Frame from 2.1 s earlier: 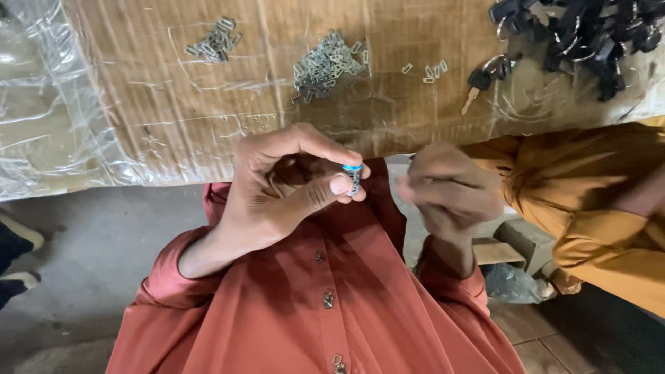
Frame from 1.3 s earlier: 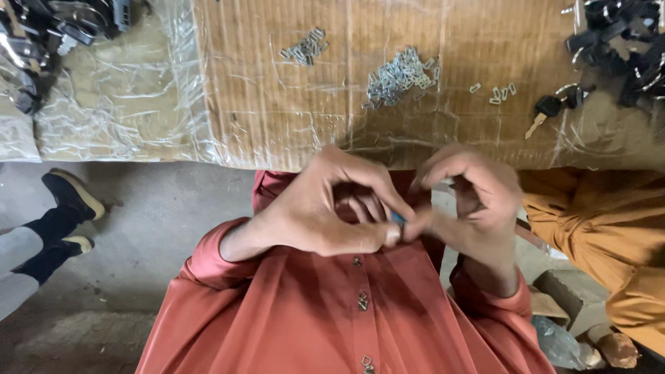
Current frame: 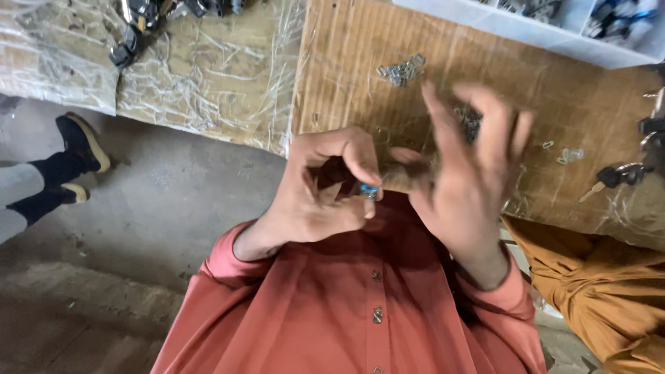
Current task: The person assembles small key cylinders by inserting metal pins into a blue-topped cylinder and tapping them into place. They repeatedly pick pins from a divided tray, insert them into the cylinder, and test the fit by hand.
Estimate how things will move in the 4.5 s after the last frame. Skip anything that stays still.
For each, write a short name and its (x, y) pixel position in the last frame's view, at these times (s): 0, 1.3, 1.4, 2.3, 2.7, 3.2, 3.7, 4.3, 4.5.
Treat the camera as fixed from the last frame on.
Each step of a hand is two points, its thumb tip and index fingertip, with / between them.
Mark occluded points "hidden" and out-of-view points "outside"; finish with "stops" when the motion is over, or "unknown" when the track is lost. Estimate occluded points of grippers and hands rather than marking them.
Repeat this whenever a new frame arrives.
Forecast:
blue-topped lock cylinder: (369, 192) (457, 206) (462, 211) (490, 293) (476, 268) (477, 239) (473, 189) (472, 229) (493, 257)
pair of black-headed keys on a ring: (614, 178) (614, 178) (614, 178) (614, 178) (636, 187) outside (550, 187) (484, 203) (501, 217)
left hand: (372, 205)/(367, 192) (448, 218)/(460, 190) (452, 222)/(464, 196) (473, 306)/(495, 293) (473, 274)/(484, 268) (475, 258)/(481, 236) (461, 192)/(476, 177) (465, 220)/(471, 208) (463, 240)/(476, 217)
right hand: (394, 154)/(421, 100) (477, 202)/(476, 209) (485, 206)/(485, 213) (481, 307)/(511, 264) (624, 187)/outside outside (567, 219)/(588, 215) (499, 235)/(511, 241) (540, 281)/(548, 288)

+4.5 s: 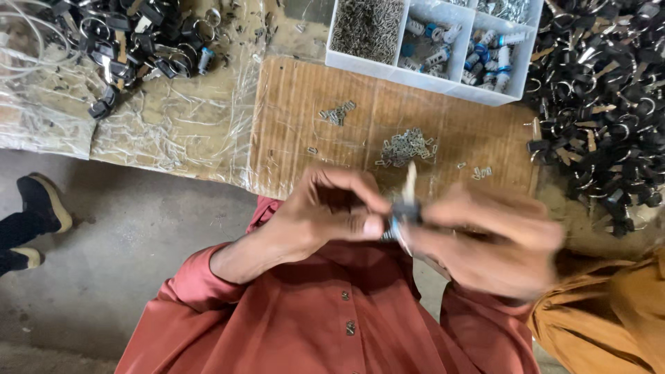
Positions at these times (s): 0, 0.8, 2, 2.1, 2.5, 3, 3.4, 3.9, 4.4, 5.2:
left hand: (373, 224)/(384, 207) (419, 50)/(444, 38) outside outside outside outside outside outside outside outside
right hand: (420, 240)/(420, 240) (478, 181)/(488, 153) (379, 21)/(378, 20) (386, 5)/(384, 9) outside (365, 38)/(374, 27) outside outside outside outside

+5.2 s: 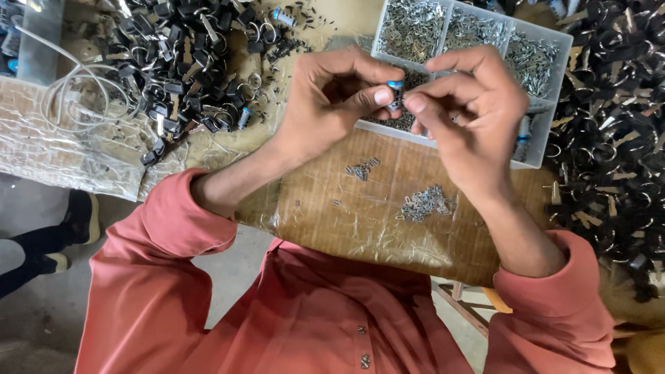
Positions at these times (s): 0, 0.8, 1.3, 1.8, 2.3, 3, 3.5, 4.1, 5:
left hand: (389, 97)/(396, 80) (388, 94)/(396, 75) (390, 95)/(398, 77) (385, 93)/(395, 74) (391, 96)/(392, 78) (389, 97)/(395, 78) (385, 83)/(393, 70) (384, 86)/(390, 69) (393, 85)/(396, 76)
right hand: (414, 93)/(438, 73) (412, 91)/(424, 81) (412, 90)/(427, 75) (413, 89)/(430, 72) (410, 88)/(427, 71) (409, 91)/(421, 69) (424, 83)/(416, 84) (406, 71)/(412, 79) (413, 85)/(421, 89)

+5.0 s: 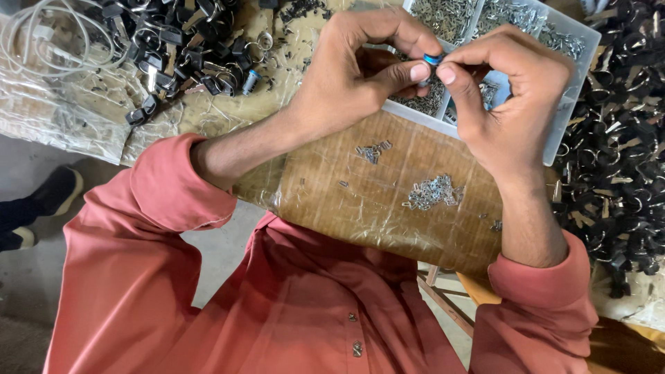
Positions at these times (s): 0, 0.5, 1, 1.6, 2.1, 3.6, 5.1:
blue-topped lock cylinder: (429, 68) (429, 72) (426, 68) (431, 69) (428, 69) (407, 61) (340, 233)
left hand: (427, 64)/(433, 54) (426, 68)/(435, 57) (425, 66)/(425, 52) (423, 70)/(424, 52) (422, 75)/(422, 56) (406, 58)/(402, 46) (332, 233)/(335, 218)
right hand: (448, 67)/(453, 72) (443, 68)/(447, 75) (439, 58)/(441, 72) (450, 57)/(445, 82) (444, 60)/(444, 80) outside (584, 249)/(602, 259)

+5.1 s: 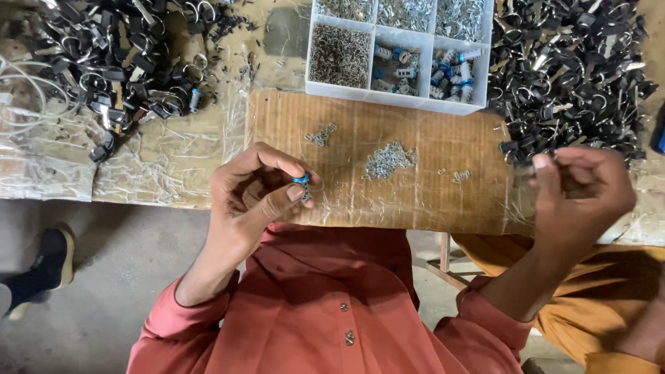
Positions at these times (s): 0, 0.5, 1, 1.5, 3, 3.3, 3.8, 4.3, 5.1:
blue-topped lock cylinder: (303, 187) (306, 199) (305, 215) (283, 207) (348, 243) (337, 234) (329, 263) (288, 220) (353, 243)
left hand: (296, 189)/(295, 173) (299, 199)/(297, 184) (301, 219)/(295, 208) (278, 209)/(271, 195) (348, 241)/(349, 229) (332, 235)/(333, 219) (322, 268)/(318, 257) (274, 215)/(269, 207) (347, 241)/(347, 228)
right hand: (546, 155)/(565, 158) (508, 189)/(536, 188) (338, 327)/(332, 313) (361, 207)/(356, 198) (357, 228)/(362, 221) (344, 224)/(348, 219) (324, 247)/(328, 219) (315, 224)/(315, 208) (391, 253)/(396, 250)

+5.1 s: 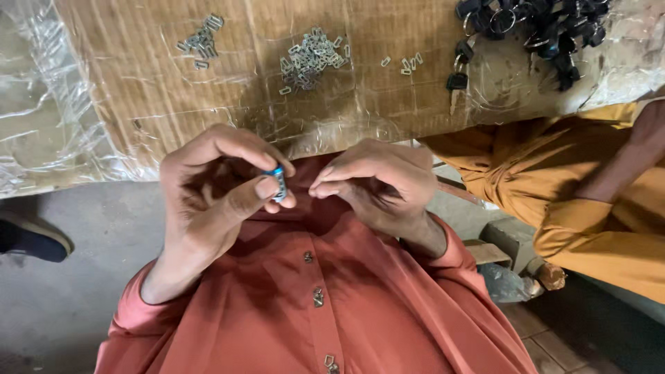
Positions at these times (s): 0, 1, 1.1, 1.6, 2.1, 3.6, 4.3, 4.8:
blue-topped lock cylinder: (277, 183) (366, 167) (369, 166) (365, 182) (360, 169) (294, 156) (295, 147) (314, 150)
left hand: (269, 183)/(265, 165) (351, 171)/(361, 152) (355, 169)/(365, 148) (365, 186)/(355, 179) (350, 171)/(359, 153) (286, 165)/(288, 143) (284, 158)/(286, 130) (314, 160)/(310, 137)
right hand: (334, 181)/(339, 177) (377, 150)/(383, 156) (383, 150)/(384, 156) (397, 140)/(431, 96) (395, 178)/(407, 178) (303, 139)/(309, 144) (350, 147)/(349, 144) (333, 144)/(333, 151)

